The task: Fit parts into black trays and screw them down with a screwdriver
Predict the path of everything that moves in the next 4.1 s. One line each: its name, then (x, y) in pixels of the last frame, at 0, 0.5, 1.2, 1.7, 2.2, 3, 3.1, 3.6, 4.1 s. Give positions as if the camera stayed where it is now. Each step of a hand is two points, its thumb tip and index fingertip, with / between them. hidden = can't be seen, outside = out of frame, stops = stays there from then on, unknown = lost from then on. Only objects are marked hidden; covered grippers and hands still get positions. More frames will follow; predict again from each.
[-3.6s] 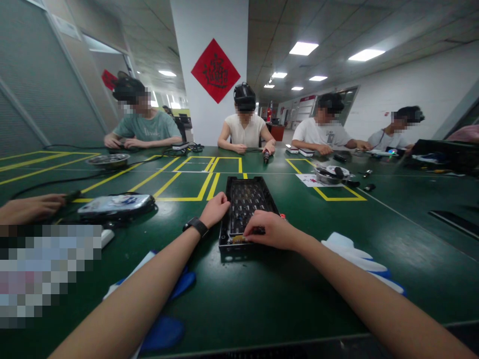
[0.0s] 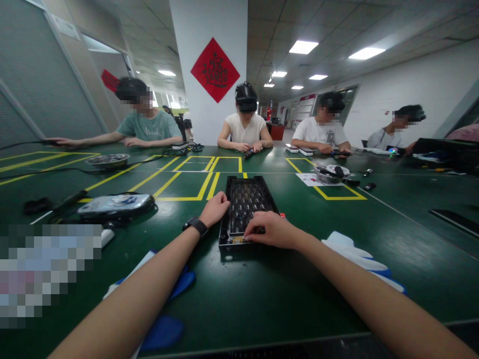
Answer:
right hand: (250, 240)/(247, 238) (249, 239)/(247, 237) (250, 240)/(247, 237) (249, 240)/(247, 238) (249, 240)/(247, 238) (255, 217)/(254, 216) (251, 215)/(249, 211) (253, 195)/(253, 195) (301, 165)/(300, 163)

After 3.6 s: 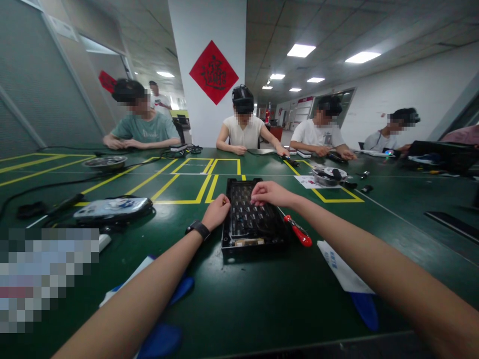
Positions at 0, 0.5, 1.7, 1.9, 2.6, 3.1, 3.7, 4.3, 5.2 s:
red and black screwdriver: (291, 223) (291, 223) (291, 223) (291, 223) (308, 182) (303, 168) (258, 189) (257, 196) (260, 194)
left hand: (227, 205)/(228, 206) (228, 205)/(228, 207) (228, 202)/(229, 206) (226, 200)/(228, 205) (228, 209)/(231, 209) (233, 204)/(235, 203) (248, 225)/(250, 231) (246, 227)/(250, 226) (246, 225)/(246, 223)
right hand: (251, 199)/(252, 199) (299, 169)/(298, 167) (261, 201)/(259, 201) (298, 218)/(285, 219) (307, 186)/(307, 180) (296, 171)/(294, 175) (258, 201)/(249, 192) (254, 207)/(248, 203) (253, 208)/(250, 204)

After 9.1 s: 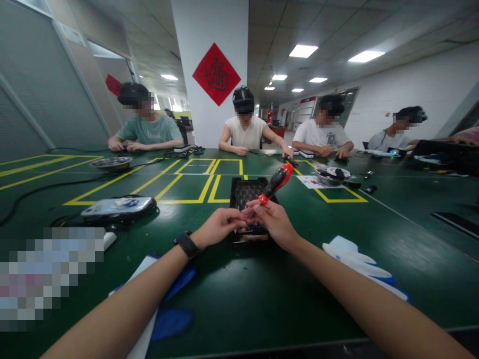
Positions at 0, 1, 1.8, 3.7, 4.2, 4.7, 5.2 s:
red and black screwdriver: (265, 196) (262, 191) (263, 194) (290, 187) (284, 203) (283, 199) (283, 199)
left hand: (248, 225)/(248, 228) (247, 226)/(249, 227) (247, 224)/(251, 227) (240, 212)/(247, 212) (239, 213)/(246, 215) (246, 210)/(245, 211) (253, 208)/(250, 210)
right hand: (256, 207)/(250, 206) (257, 206)/(250, 202) (257, 207)/(250, 203) (286, 191)/(284, 195) (287, 211)/(288, 211) (270, 205)/(273, 209) (267, 210)/(269, 214)

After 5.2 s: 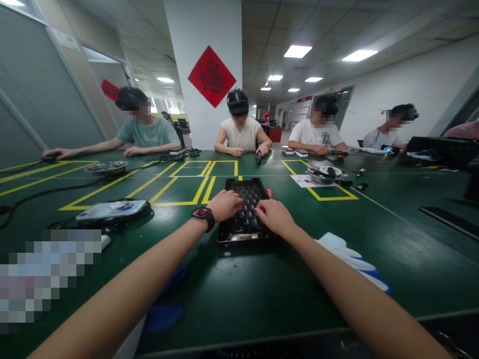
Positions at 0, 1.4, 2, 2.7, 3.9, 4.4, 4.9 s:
red and black screwdriver: (270, 194) (270, 194) (270, 194) (270, 194) (272, 205) (270, 192) (259, 183)
left hand: (243, 208)/(241, 211) (241, 210)/(244, 219) (247, 218)/(247, 225) (247, 217)/(249, 225) (246, 214)/(249, 225) (228, 206)/(229, 198) (223, 213)/(227, 201)
right hand: (256, 210)/(258, 213) (251, 226)/(250, 227) (249, 226)/(249, 229) (251, 218)/(248, 218) (273, 211)/(276, 211) (276, 193)/(272, 202) (260, 191)/(255, 189)

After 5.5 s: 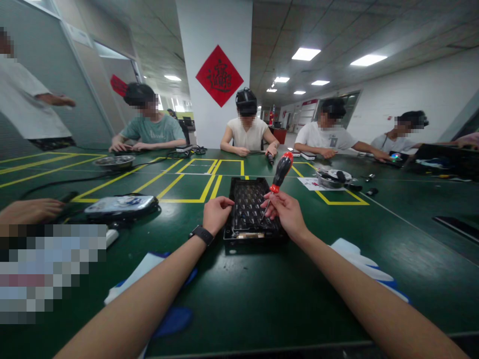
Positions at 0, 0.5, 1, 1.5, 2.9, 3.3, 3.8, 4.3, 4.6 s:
red and black screwdriver: (275, 186) (273, 187) (271, 190) (263, 188) (271, 188) (269, 188) stops
left hand: (230, 208)/(232, 205) (265, 221)/(263, 219) (259, 217)/(265, 217) (261, 219)/(262, 220) (260, 220)/(261, 219) (261, 221)/(261, 216) (260, 219)/(263, 219) (264, 223)/(258, 223) (261, 220)/(261, 221)
right hand: (272, 196)/(266, 198) (270, 197)/(263, 198) (267, 202)/(258, 198) stops

